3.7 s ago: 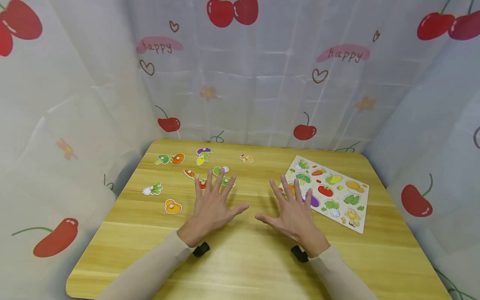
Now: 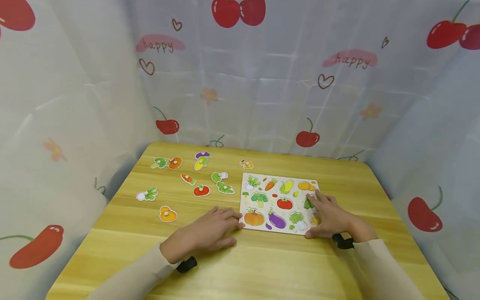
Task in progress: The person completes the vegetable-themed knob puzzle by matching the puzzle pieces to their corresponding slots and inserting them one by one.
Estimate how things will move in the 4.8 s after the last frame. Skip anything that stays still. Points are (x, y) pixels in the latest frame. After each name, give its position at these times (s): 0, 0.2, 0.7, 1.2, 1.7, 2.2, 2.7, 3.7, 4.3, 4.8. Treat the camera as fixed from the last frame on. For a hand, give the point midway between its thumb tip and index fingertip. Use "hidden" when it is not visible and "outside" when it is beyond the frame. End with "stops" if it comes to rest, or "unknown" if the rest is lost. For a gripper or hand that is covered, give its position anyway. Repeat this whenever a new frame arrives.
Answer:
wooden vegetable puzzle board: (281, 203) (276, 203) (269, 206) stops
white radish puzzle piece: (147, 195) (147, 195) (147, 195) (147, 195) (147, 195) (147, 195) (148, 194) (154, 190) (177, 187) (198, 187)
left hand: (241, 233) (237, 234) (230, 237) (227, 236) (203, 210) (171, 192) (157, 194) (156, 191) (178, 187) (199, 187)
right hand: (308, 214) (304, 214) (298, 216) (300, 215) stops

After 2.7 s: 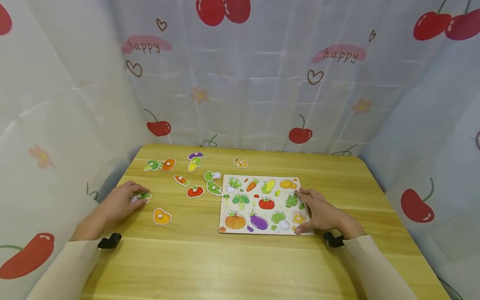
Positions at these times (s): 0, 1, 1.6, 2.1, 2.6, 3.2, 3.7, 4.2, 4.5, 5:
white radish puzzle piece: (141, 197) (146, 193) (170, 189) (191, 188) (208, 187) (228, 184) (233, 186) stops
left hand: (151, 197) (149, 194) (171, 189) (193, 188) (210, 186) (230, 184) (236, 186) stops

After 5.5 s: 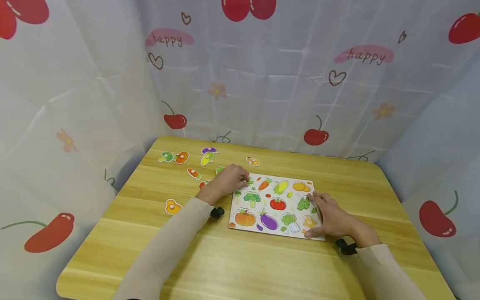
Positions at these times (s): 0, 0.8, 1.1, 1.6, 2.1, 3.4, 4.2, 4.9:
orange carrot puzzle piece: (194, 173) (194, 173) (194, 173) hidden hidden (195, 175) (201, 170) (210, 166)
left hand: (251, 182) (250, 181) (242, 177) (219, 173) (202, 171) (196, 173) (202, 169) (212, 167)

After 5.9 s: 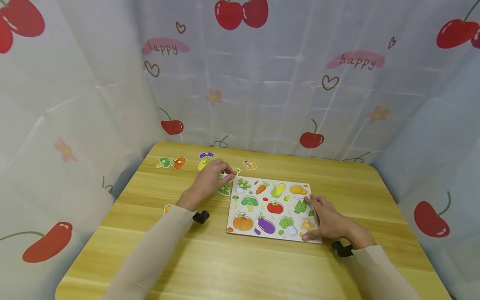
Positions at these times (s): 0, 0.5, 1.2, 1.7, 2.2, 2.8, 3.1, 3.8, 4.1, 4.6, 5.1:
orange carrot puzzle piece: (231, 173) (245, 176) (259, 181) (261, 186) stops
left hand: (236, 176) (249, 179) (262, 182) (266, 186) (266, 188) (264, 187) (264, 188) (264, 187) (264, 187) (259, 185) (242, 176)

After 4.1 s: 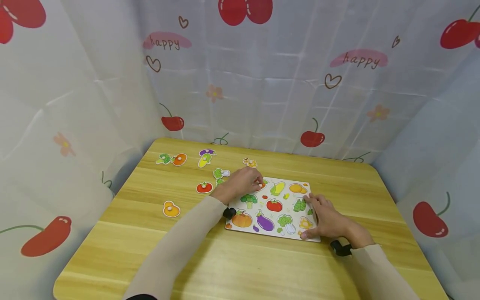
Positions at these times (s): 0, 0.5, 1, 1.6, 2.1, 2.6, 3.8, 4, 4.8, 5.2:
yellow corn puzzle piece: (205, 160) (205, 160) (205, 160) (205, 160) (203, 163) (201, 170) (205, 168) (207, 168) (224, 169) (240, 172)
left hand: (264, 185) (259, 183) (242, 174) (216, 164) (210, 168) (204, 168) (206, 169) (209, 168) (226, 170) (242, 174)

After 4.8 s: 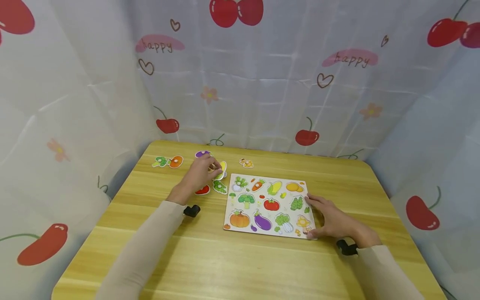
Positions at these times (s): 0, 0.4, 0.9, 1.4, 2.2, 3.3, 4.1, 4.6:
yellow corn puzzle piece: (221, 170) (236, 173) (254, 175) (264, 181) (273, 185) stops
left hand: (222, 171) (238, 175) (256, 177) (266, 182) (274, 184) (277, 186) stops

